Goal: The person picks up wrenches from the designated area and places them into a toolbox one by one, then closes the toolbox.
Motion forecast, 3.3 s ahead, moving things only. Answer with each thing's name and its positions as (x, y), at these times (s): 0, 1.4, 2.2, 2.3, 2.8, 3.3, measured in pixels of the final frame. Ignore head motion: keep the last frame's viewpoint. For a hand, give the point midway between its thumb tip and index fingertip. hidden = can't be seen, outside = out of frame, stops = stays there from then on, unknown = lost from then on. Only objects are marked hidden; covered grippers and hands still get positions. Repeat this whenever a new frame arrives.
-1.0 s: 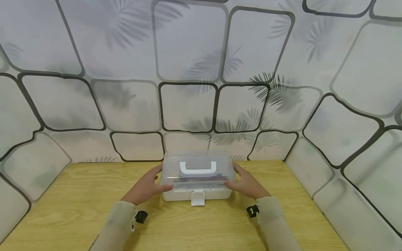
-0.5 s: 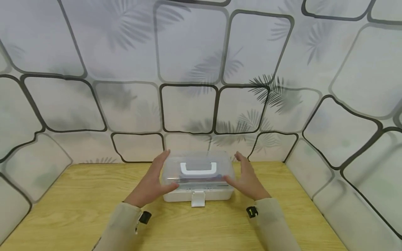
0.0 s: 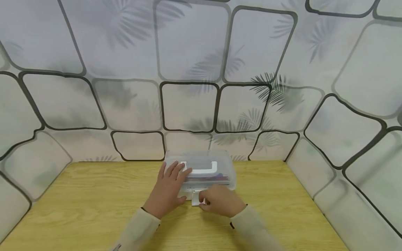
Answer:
right hand: (201, 204) (201, 186) (199, 192) stops

